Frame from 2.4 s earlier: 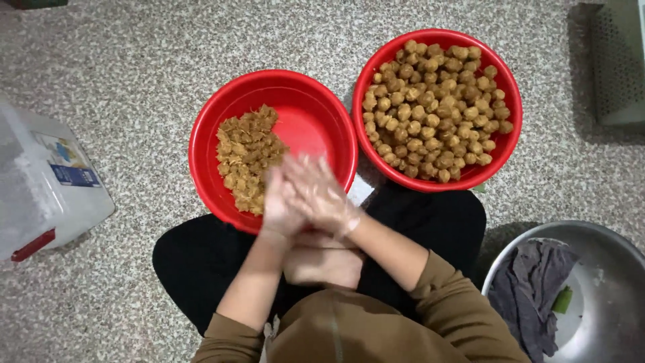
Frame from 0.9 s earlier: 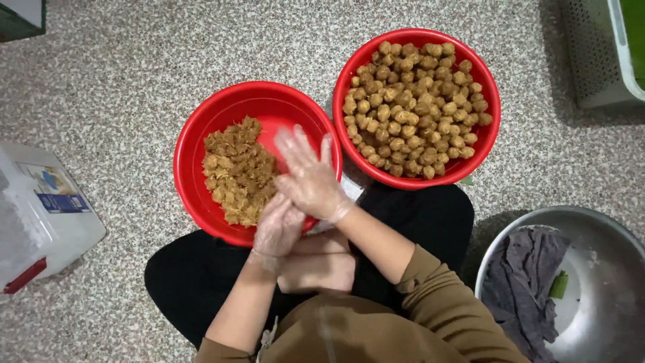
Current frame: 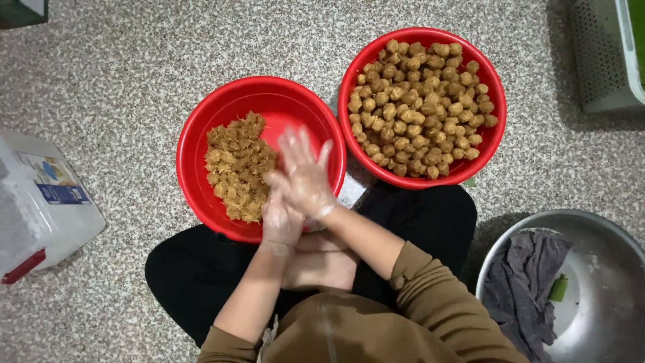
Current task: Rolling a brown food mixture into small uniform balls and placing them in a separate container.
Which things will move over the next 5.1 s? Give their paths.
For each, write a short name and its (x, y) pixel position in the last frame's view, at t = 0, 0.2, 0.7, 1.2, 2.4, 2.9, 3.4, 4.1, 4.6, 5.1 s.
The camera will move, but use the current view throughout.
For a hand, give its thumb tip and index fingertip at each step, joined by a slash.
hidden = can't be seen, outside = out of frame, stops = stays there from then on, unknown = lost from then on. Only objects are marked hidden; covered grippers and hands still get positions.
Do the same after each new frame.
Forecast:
left hand: (283, 182)/(290, 174) (282, 185)/(284, 181) (285, 189)/(289, 181) (257, 173)/(273, 163) (256, 201)/(231, 180) (247, 211)/(230, 198) (264, 217)/(259, 217) (286, 187)/(279, 178) (267, 183)/(288, 175) (267, 192)/(282, 170)
right hand: (265, 177)/(279, 137) (272, 182)/(277, 147) (279, 174)/(269, 170) (267, 189)/(260, 155) (389, 119)/(405, 95) (340, 135)/(352, 109) (275, 200)/(274, 176) (270, 188)/(272, 153) (275, 196)/(266, 160) (266, 224)/(257, 176)

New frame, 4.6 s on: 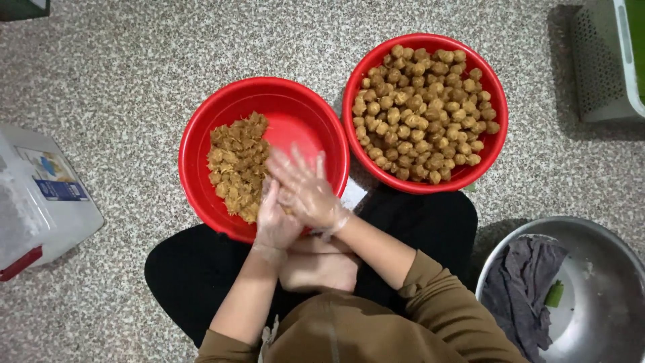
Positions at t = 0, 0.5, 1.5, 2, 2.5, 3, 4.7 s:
brown food ball: (287, 210) hidden hidden hidden hidden (347, 152) hidden
left hand: (270, 180)/(291, 173) (271, 189)/(286, 168) (260, 181)/(290, 162) (251, 179)/(286, 158) (258, 219)/(247, 199) (270, 189)/(263, 174) (266, 191)/(290, 181)
right hand: (279, 193)/(271, 157) (269, 221)/(262, 172) (257, 220)/(251, 165) (272, 213)/(267, 172) (265, 202)/(257, 163) (333, 158)/(345, 142) (254, 222)/(247, 179)

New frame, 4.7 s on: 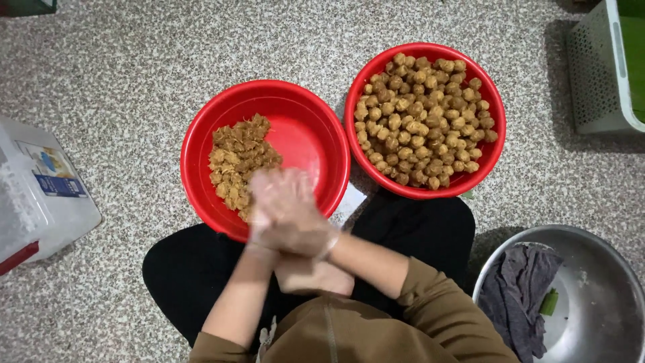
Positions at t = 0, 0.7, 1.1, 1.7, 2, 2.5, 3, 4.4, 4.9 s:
brown food ball: hidden hidden hidden (344, 153) (430, 115) hidden hidden hidden hidden
left hand: (267, 194)/(291, 185) (256, 182)/(284, 177) (255, 184)/(290, 168) (244, 176)/(248, 172) (264, 218)/(242, 209) (253, 220)/(240, 218) (250, 218)/(243, 213) (291, 195)/(298, 184) (266, 169)/(272, 178)
right hand: (256, 224)/(250, 182) (275, 212)/(269, 172) (254, 236)/(244, 193) (340, 158)/(345, 149) (407, 124)/(431, 100) (333, 156)/(339, 137) (325, 167)/(327, 149) (259, 228)/(245, 180) (274, 207)/(270, 164)

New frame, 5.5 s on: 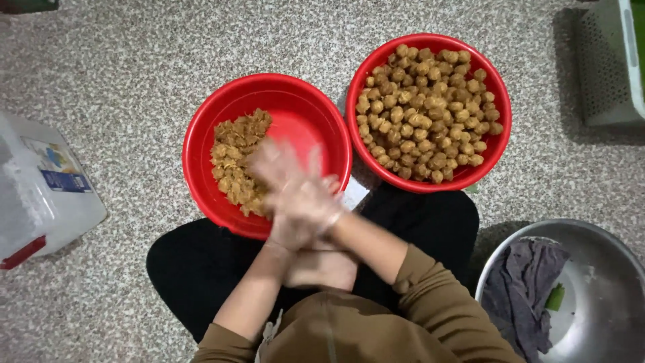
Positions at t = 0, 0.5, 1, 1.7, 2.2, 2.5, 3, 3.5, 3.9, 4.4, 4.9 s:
brown food ball: hidden (333, 159) (434, 108) hidden hidden hidden hidden hidden hidden hidden hidden
left hand: (279, 181)/(301, 165) (261, 174)/(281, 164) (272, 191)/(233, 173) (253, 208)/(252, 195) (264, 207)/(259, 191) (285, 208)/(284, 187) (269, 181)/(281, 175) (275, 188)/(283, 153) (272, 181)/(299, 166) (280, 178)/(306, 166) (255, 164)/(288, 156)
right hand: (277, 194)/(266, 160) (318, 170)/(324, 156) (414, 115)/(452, 87) (395, 122)/(416, 99) (391, 127)/(406, 105) (342, 148)/(342, 124) (265, 199)/(270, 154) (245, 250)/(230, 195) (244, 221)/(236, 184) (277, 196)/(277, 150) (281, 211)/(279, 171)

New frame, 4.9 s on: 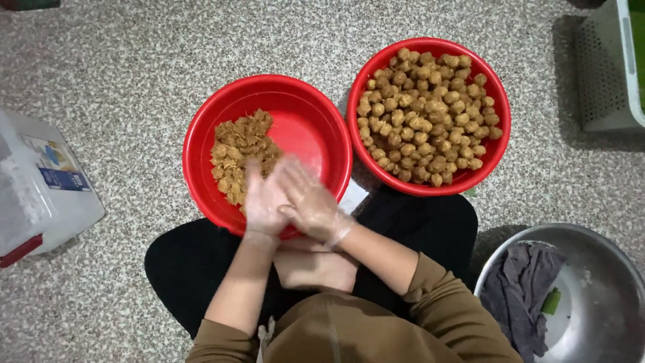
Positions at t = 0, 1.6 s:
left hand: (255, 162)/(288, 154) (276, 180)/(291, 164)
right hand: (280, 210)/(279, 169) (259, 233)/(255, 164)

